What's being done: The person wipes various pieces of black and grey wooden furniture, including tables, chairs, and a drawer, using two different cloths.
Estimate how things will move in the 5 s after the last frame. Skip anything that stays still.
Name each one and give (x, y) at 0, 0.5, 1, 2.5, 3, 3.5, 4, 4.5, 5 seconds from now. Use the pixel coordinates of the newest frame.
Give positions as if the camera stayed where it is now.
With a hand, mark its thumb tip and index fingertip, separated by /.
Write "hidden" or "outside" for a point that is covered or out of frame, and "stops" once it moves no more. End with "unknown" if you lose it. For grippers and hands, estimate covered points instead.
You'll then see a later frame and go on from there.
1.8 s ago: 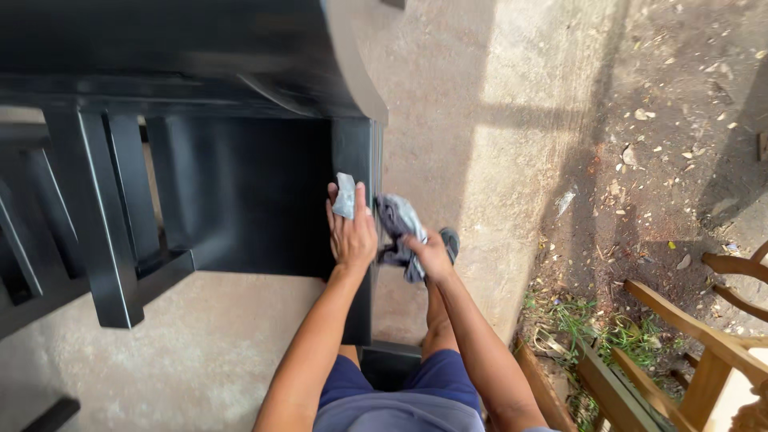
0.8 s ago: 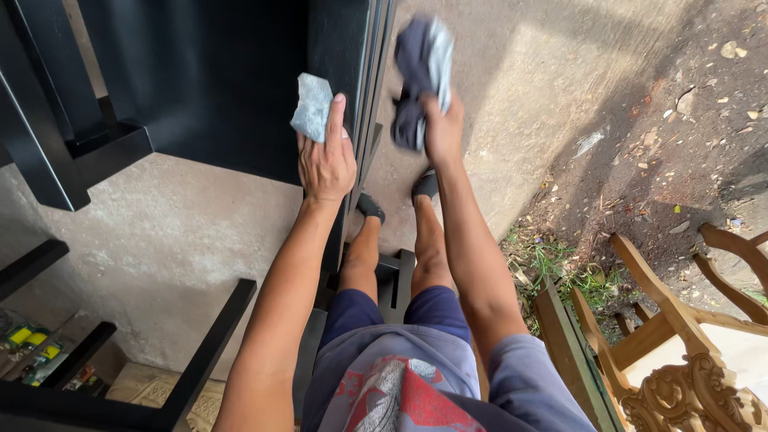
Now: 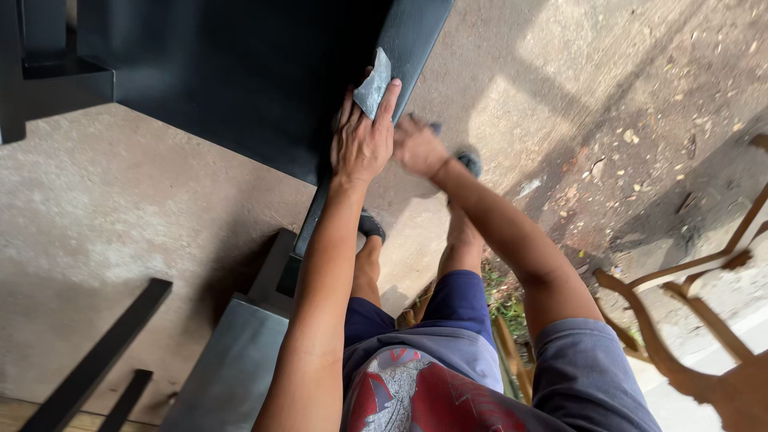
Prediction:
purple-grey and white rag: (430, 128) (406, 148) (468, 156) (372, 149) (428, 15) (422, 41) (393, 162) (435, 138) (430, 179)
small pale grey sanding cloth: (373, 84) (361, 89) (311, 157) (300, 214) (303, 215) (307, 220) (309, 213) (311, 205) (397, 207)
left hand: (387, 115)/(394, 78) (378, 117)/(390, 80) (354, 150)/(321, 137) (331, 197)/(316, 197) (325, 197)/(311, 199) (329, 204)/(312, 202) (330, 197)/(322, 204) (331, 190)/(310, 192) (440, 198)/(413, 195)
right hand: (407, 147)/(394, 142) (425, 163)/(411, 141) (481, 161)/(471, 155) (384, 153)/(364, 148) (417, 39)/(415, 23) (409, 47)/(403, 35) (393, 148)/(385, 144) (449, 137)/(432, 116) (449, 178)/(431, 153)

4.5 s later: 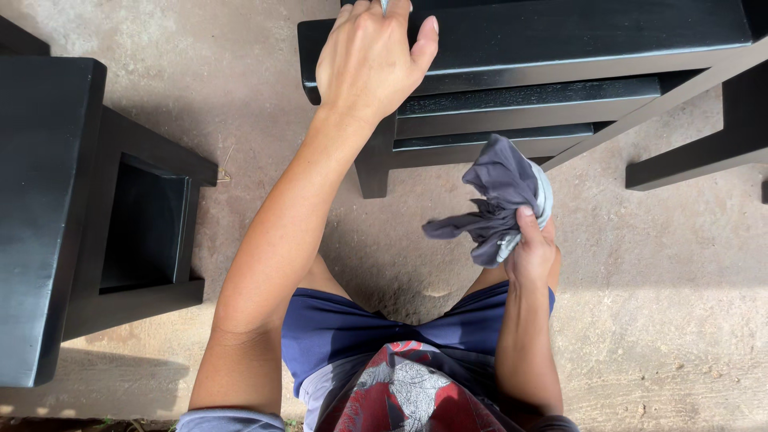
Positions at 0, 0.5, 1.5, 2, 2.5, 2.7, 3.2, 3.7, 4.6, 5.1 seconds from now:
purple-grey and white rag: (504, 198) (468, 213) (408, 89) (419, 174) (396, 152) (413, 139) (541, 118) (562, 97) (525, 172) (543, 189)
small pale grey sanding cloth: (384, 4) (414, 179) hidden hidden hidden (378, 7) (574, 47) (573, 20) outside (648, 33)
left hand: (431, 13)/outside (466, 232)/(448, 189) unknown
right hand: (525, 206)/(524, 179) (477, 245)/(480, 211) (404, 127)/(406, 110) (393, 197)/(385, 192) (391, 171)/(382, 161) (434, 142)/(432, 130) (522, 137)/(540, 124) (553, 129)/(576, 109) (533, 168)/(533, 169) (555, 190)/(538, 170)

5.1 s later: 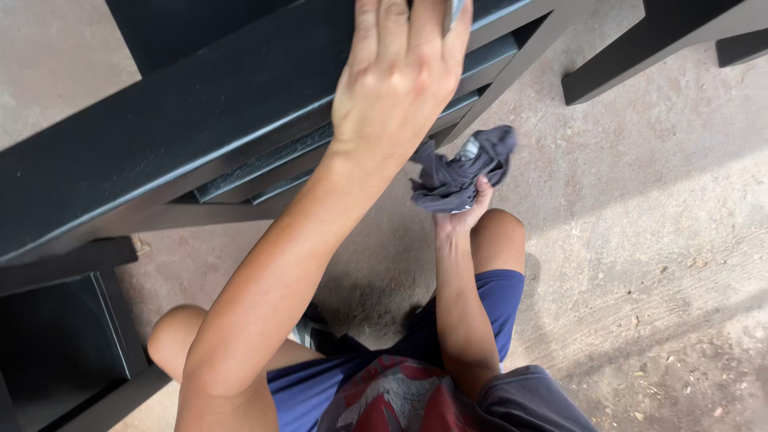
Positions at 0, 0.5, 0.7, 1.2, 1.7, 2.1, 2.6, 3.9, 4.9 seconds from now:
purple-grey and white rag: (462, 168) (467, 155) (436, 172) (487, 121) (548, 261) hidden hidden hidden hidden
small pale grey sanding cloth: (454, 12) (461, 20) (464, 23) outside (441, 20) (282, 159) (65, 374) hidden hidden
left hand: (423, 29)/outside (418, 22)/(425, 34) (433, 22)/outside (429, 41)/outside (406, 80)/(426, 6) (334, 244)/(310, 157) (133, 406)/(119, 352) unknown
right hand: (473, 168)/(452, 146) (452, 162)/(443, 151) (444, 159)/(438, 144) (480, 123)/(497, 98) (630, 269)/(563, 229) unknown

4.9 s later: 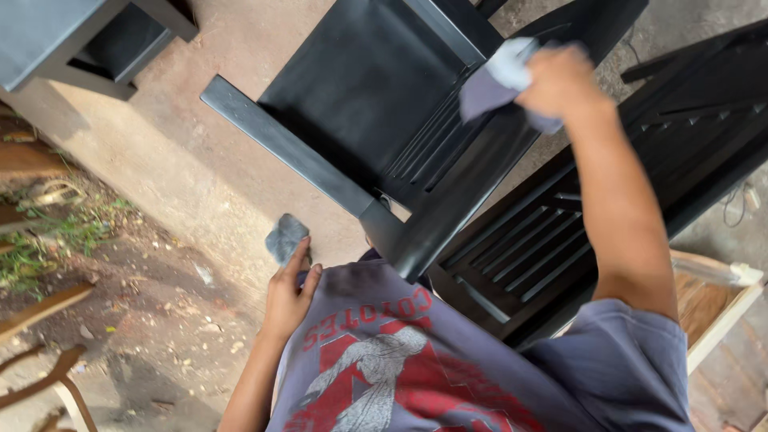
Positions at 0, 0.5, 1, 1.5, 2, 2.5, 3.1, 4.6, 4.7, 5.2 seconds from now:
purple-grey and white rag: (506, 82) (399, 220) (609, 63) (570, 101) (298, 203) (18, 193) outside outside outside outside
small pale grey sanding cloth: (287, 239) (358, 223) (376, 223) (371, 225) (195, 230) (34, 220) outside outside outside outside
left hand: (322, 268)/(308, 238) (393, 252)/(372, 221) (402, 252)/(388, 224) (386, 257)/(387, 233) (225, 252)/(227, 228) (47, 217)/(56, 195) outside outside outside outside
right hand: (523, 100)/(533, 75) (421, 216)/(412, 203) (610, 18)/(625, 12) (546, 124)/(573, 108) (304, 212)/(308, 183) (41, 227)/(26, 210) outside outside outside outside

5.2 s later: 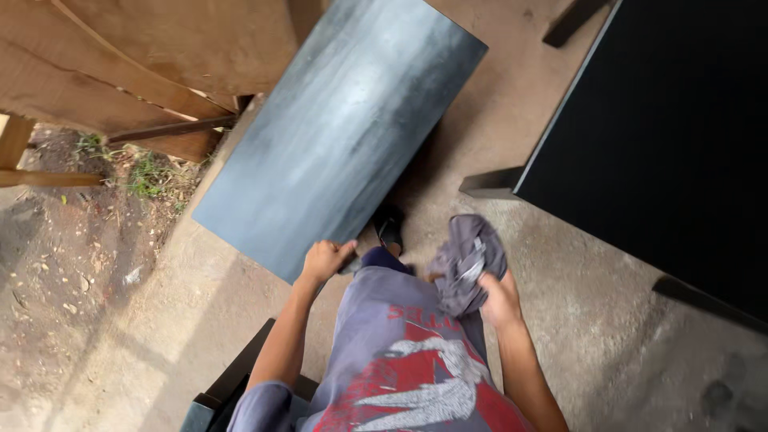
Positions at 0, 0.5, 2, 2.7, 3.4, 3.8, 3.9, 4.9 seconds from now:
purple-grey and white rag: (468, 262) (593, 169) (599, 290) (612, 131) outside (377, 5) (379, 9) (405, 18)
small pale grey sanding cloth: (349, 263) (558, 110) outside (728, 59) outside outside outside (467, 10)
left hand: (356, 241)/(342, 259) (542, 156)/(546, 147) (702, 173)/(761, 202) (693, 19)/(701, 67) outside outside outside (444, 1)/(457, 15)
right hand: (476, 274)/(475, 243) (593, 211)/(635, 182) (603, 297)/(607, 326) (597, 129)/(606, 171) outside outside/(381, 16) (377, 1)/(386, 25) unknown

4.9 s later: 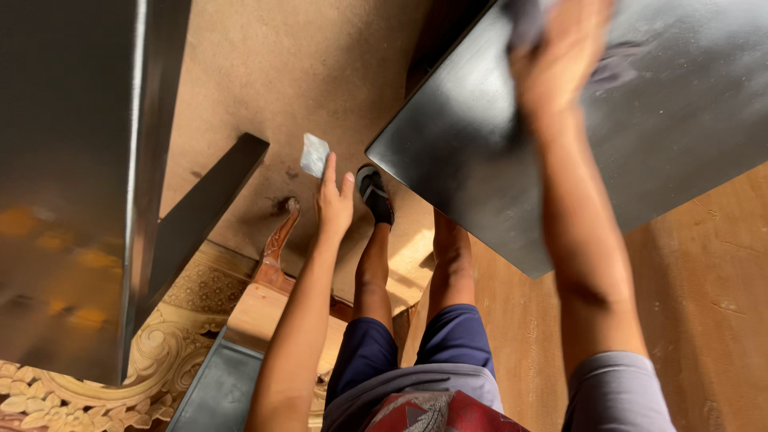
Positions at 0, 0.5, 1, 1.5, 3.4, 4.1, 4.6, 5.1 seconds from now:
purple-grey and white rag: (415, 154) (393, 143) (596, 295) (651, 228) hidden (668, 190) (374, 173) (411, 326)
small pale grey sanding cloth: (314, 156) (296, 197) (430, 202) (622, 158) outside (553, 167) (315, 240) (214, 299)
left hand: (350, 175)/(332, 153) (334, 219)/(315, 192) (438, 231)/(440, 201) (594, 192)/(633, 164) outside (548, 201)/(565, 168) (338, 254)/(323, 237) (222, 318)/(214, 302)

